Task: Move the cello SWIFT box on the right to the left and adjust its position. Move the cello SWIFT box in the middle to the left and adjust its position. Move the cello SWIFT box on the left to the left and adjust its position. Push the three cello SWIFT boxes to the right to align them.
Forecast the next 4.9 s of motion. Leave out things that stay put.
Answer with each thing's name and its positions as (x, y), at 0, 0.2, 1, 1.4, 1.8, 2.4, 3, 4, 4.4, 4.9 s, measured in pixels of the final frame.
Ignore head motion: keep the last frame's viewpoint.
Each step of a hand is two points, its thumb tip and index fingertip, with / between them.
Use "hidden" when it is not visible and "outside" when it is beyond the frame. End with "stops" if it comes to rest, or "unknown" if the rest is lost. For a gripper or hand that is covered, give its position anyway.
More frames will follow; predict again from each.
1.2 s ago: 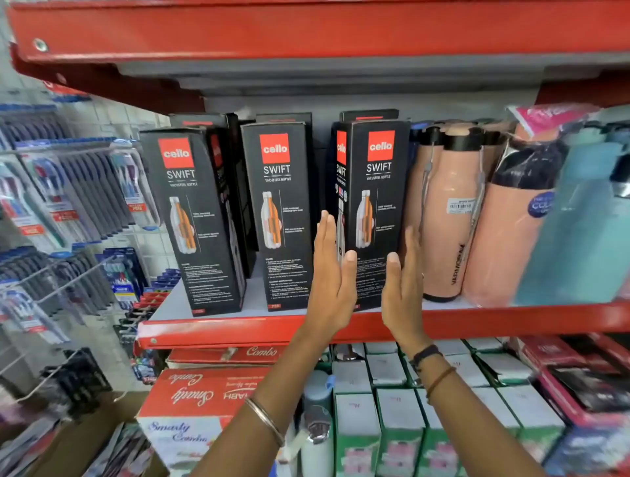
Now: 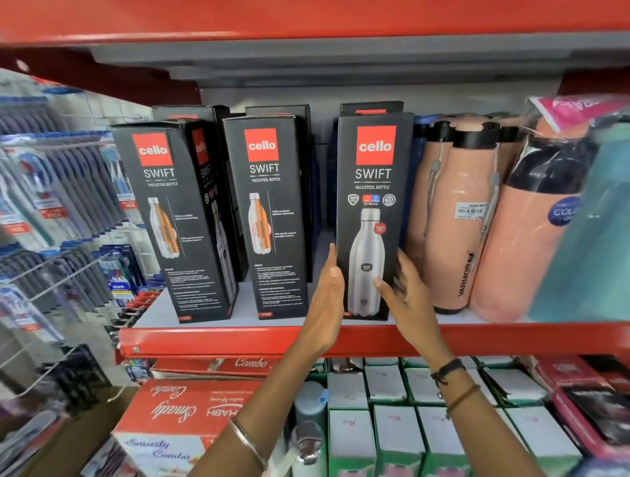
black cello SWIFT bottle box: (271, 218) (271, 218) (278, 202) (276, 208) (276, 216) (267, 216) (267, 216) (267, 216) (267, 216) (275, 216)
black cello SWIFT bottle box: (180, 223) (180, 223) (180, 223) (180, 223) (180, 223) (180, 223) (192, 199) (162, 227) stops
left hand: (345, 267)/(336, 241) (333, 277)/(326, 245) (216, 249)/(261, 233) (212, 247)/(239, 224) (230, 258)/(242, 237) (133, 272)/(149, 248) (103, 245)/(142, 222) (78, 294)/(129, 255) (90, 294)/(122, 259) (232, 250)/(238, 239)
right hand: (375, 279)/(392, 244) (382, 281)/(405, 252) (256, 273)/(317, 230) (279, 270)/(308, 228) (288, 270)/(312, 242) (185, 290)/(222, 251) (180, 273)/(234, 228) (200, 283)/(197, 275) (208, 289)/(208, 278) (316, 263)/(315, 249)

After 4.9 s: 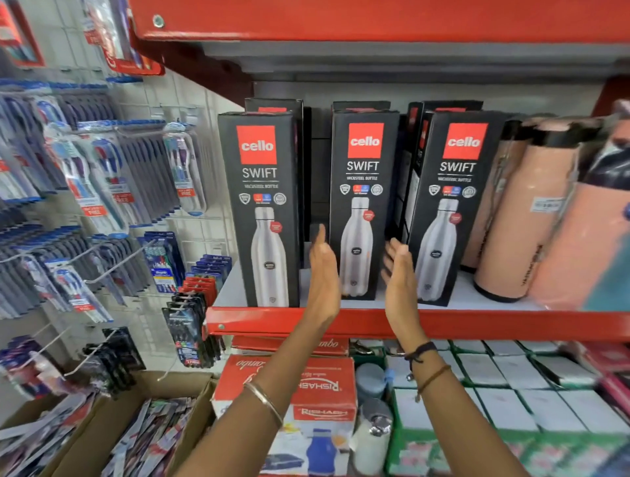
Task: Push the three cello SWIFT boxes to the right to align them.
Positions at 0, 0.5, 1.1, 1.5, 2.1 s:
black cello SWIFT bottle box: (448, 208) (448, 208) (448, 208) (453, 208) (470, 216)
black cello SWIFT bottle box: (360, 206) (370, 213) stops
left hand: (328, 235)/(321, 226) (338, 265)/(335, 235) (447, 266)/(427, 237) (423, 251)/(411, 233) (467, 270)/(435, 246)
right hand: (399, 250)/(390, 238) (428, 265)/(393, 256) (495, 257)/(478, 238) (513, 250)/(470, 242) (523, 264)/(481, 255)

